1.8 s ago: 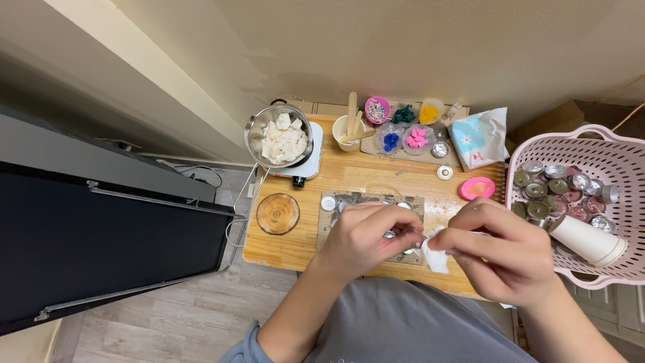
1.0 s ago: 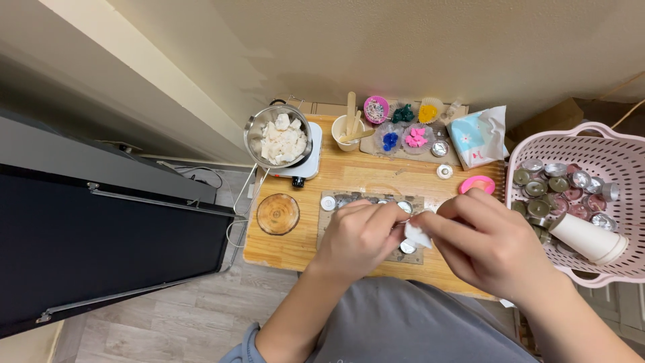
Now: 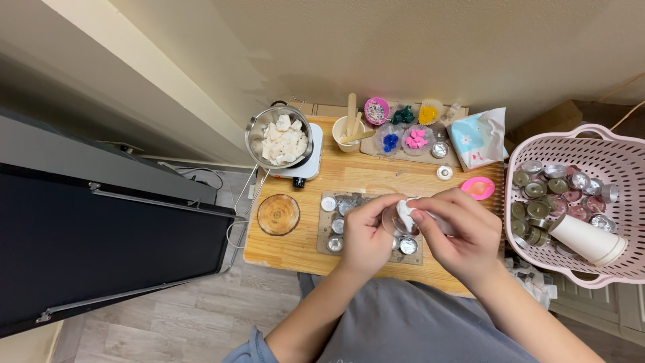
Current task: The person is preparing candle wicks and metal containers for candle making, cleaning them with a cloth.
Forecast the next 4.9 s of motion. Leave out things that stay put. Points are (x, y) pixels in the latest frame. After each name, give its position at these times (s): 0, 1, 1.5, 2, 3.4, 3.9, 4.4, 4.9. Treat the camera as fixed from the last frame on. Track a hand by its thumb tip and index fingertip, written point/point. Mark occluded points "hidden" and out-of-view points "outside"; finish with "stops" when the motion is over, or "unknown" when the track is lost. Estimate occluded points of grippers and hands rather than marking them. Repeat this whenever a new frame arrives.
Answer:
white cleaning cloth: (406, 213) (407, 240) (430, 209) (451, 227) (459, 233) (460, 234) (460, 235) (431, 231)
small metal candle tin: (397, 219) (396, 237) (359, 195) hidden (367, 203) stops
small metal candle tin: hidden hidden (387, 208) (387, 208) (387, 208) (387, 208) (387, 208) (411, 212)
left hand: (403, 209)/(410, 202) (393, 214)/(401, 214) (350, 195)/(347, 198) (371, 202)/(364, 200) (329, 214)/(336, 190) (345, 213)/(341, 193) (383, 205)/(382, 193) (407, 205)/(402, 202)
right hand: (416, 213)/(419, 203) (423, 232)/(415, 221) (438, 204)/(426, 203) (458, 225)/(449, 222) (468, 230)/(458, 226) (469, 232)/(459, 228) (470, 234)/(460, 230) (442, 229)/(432, 223)

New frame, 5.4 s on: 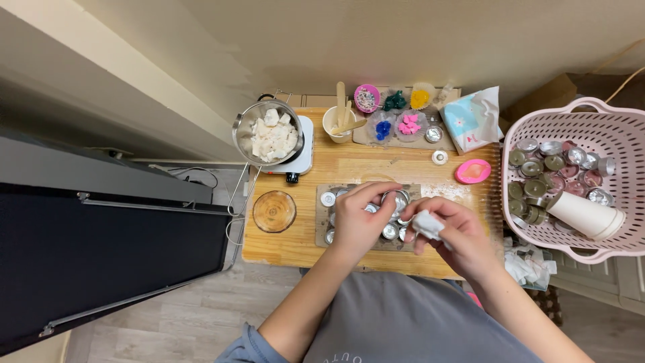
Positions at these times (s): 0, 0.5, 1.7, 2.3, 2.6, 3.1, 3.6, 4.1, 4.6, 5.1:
white cleaning cloth: (428, 225) (451, 220) (441, 222) (418, 201) (411, 202) (400, 203) (396, 223) (402, 197) (399, 220) (398, 211)
small metal candle tin: (399, 200) (398, 213) (386, 208) (387, 199) (393, 201) (390, 199) (394, 209) (395, 209) (391, 213) (378, 206)
left hand: (391, 196)/(394, 186) (404, 231)/(411, 194) (354, 174)/(394, 199) (367, 175)/(395, 177) (375, 176)/(398, 175) (377, 179)/(399, 178) (375, 187)/(393, 192) (387, 187)/(406, 190) (370, 188)/(392, 200) (350, 191)/(388, 195)
right hand: (433, 216)/(419, 210) (451, 218)/(436, 209) (425, 223)/(442, 201) (427, 213)/(428, 193) (405, 227)/(398, 207) (394, 216)/(392, 189) (403, 240)/(383, 215) (424, 231)/(394, 199) (397, 232)/(398, 237) (423, 197)/(396, 213)

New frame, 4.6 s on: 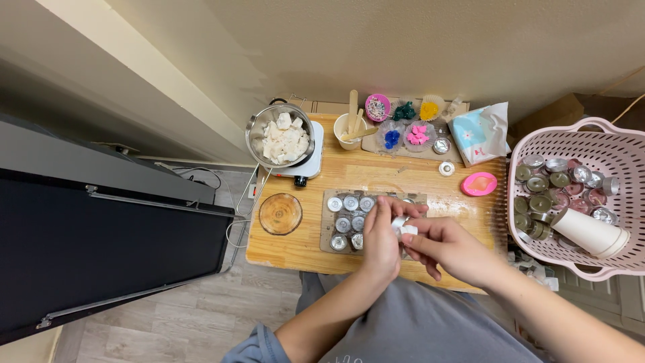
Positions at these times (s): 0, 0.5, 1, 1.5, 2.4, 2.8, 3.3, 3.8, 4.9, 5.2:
white cleaning cloth: (407, 231) (407, 221) (401, 227) (433, 219) (420, 234) (437, 219) (440, 211) (439, 211) (458, 207) (464, 218)
small metal candle tin: (399, 223) (388, 215) (395, 211) (408, 212) (404, 250) (413, 238) (418, 230) (416, 229) hidden hidden
left hand: (379, 198)/(400, 210) (361, 199)/(398, 205) (376, 210)/(403, 196) (406, 222)/(401, 190) (394, 230)/(397, 236) (399, 229)/(405, 232) (406, 229)/(410, 233) (404, 231)/(407, 235) (393, 222)/(394, 215) (391, 216)/(383, 214)
right hand: (405, 242)/(405, 248) (432, 209)/(405, 224) (405, 236)/(394, 228) (429, 226)/(420, 225) (435, 240)/(423, 243) (445, 234)/(437, 241) (436, 230)/(419, 230) (431, 230)/(416, 230) (471, 211)/(469, 222) (474, 223)/(471, 234)

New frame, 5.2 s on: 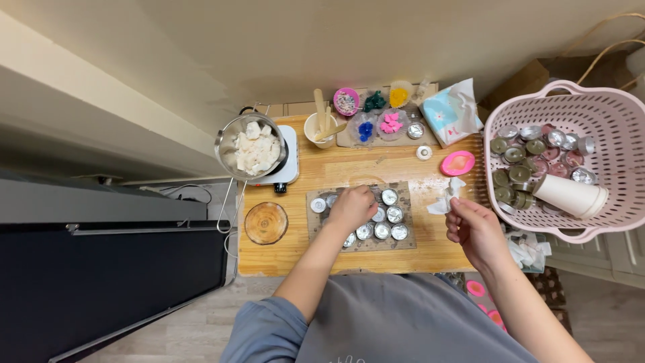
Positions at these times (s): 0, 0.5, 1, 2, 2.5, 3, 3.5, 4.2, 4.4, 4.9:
white cleaning cloth: (446, 198) (452, 207) (452, 206) (452, 209) (411, 226) (406, 229) (401, 232) (400, 228) (400, 233) (402, 245)
small metal candle tin: (389, 197) (389, 197) (389, 197) (407, 209) (408, 227) (402, 231) (394, 226) (397, 224) (394, 229) (397, 235)
left hand: (377, 205)/(369, 204) (371, 205)/(374, 198) (375, 203)/(381, 188) (415, 224)/(414, 201) (426, 252)/(425, 218) (415, 243)/(410, 216) (399, 232)/(395, 217) (409, 241)/(401, 224) (407, 247)/(397, 235) (403, 254)/(398, 235)
right hand: (457, 201)/(455, 212) (462, 211)/(458, 220) (461, 209)/(458, 220) (455, 211)/(454, 217) (435, 236)/(416, 214) (428, 248)/(403, 223) (406, 234)/(414, 253) (417, 233)/(396, 211) (429, 245)/(391, 216) (422, 252)/(401, 237)

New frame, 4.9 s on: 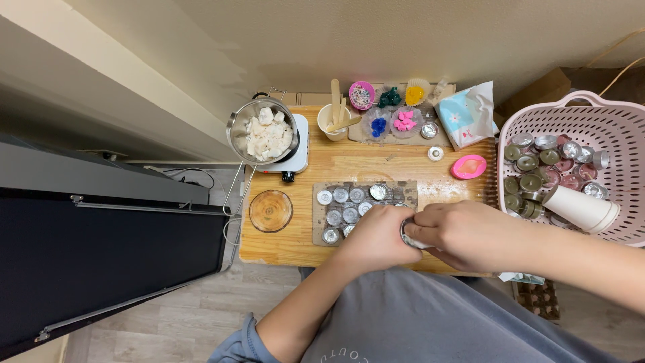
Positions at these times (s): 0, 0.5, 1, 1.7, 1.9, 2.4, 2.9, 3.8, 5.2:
white cleaning cloth: (415, 242) (454, 213) (450, 204) (416, 216) (403, 221) (462, 193) (408, 233) (449, 215) (418, 202)
small metal candle tin: (410, 232) (412, 223) (410, 205) (408, 206) (405, 209) (397, 206) (401, 211) (418, 210) (402, 193)
left hand: (415, 251)/(411, 233) (417, 240)/(420, 220) (423, 231)/(422, 197) (410, 217)/(415, 191) (402, 217)/(408, 190) (396, 213)/(413, 196) (406, 202)/(417, 213) (414, 202)/(406, 203) (325, 221)/(319, 216)
right hand: (435, 250)/(415, 234) (447, 228)/(433, 212) (445, 218)/(433, 204) (408, 222)/(408, 206) (411, 229)/(406, 215) (457, 210)/(451, 200) (431, 235)/(421, 219) (427, 210)/(431, 211) (414, 196)/(423, 192)

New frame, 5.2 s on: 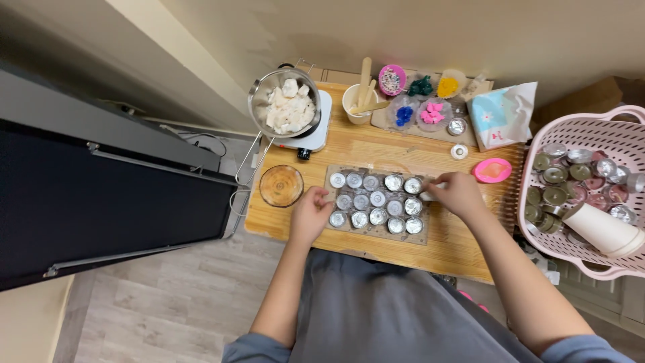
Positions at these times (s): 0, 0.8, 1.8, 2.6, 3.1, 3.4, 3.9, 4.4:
white cleaning cloth: (427, 196) (427, 208) (353, 186) (350, 195) (354, 199) (356, 197) (353, 183) (363, 177)
small metal candle tin: (344, 202) (343, 196) (296, 163) hidden hidden hidden hidden hidden
left hand: (331, 200)/(326, 195) (357, 213)/(349, 195) (358, 203)/(363, 171) (364, 202)/(364, 192) (361, 202)/(362, 187) (364, 199)/(361, 188) (358, 193)/(360, 183) (371, 192)/(368, 178)
right hand: (424, 189)/(435, 187) (420, 208)/(422, 201) (367, 200)/(367, 182) (360, 215)/(350, 188) (355, 220)/(343, 192) (361, 211)/(362, 197) (357, 189)/(358, 185) (360, 183)/(358, 180)

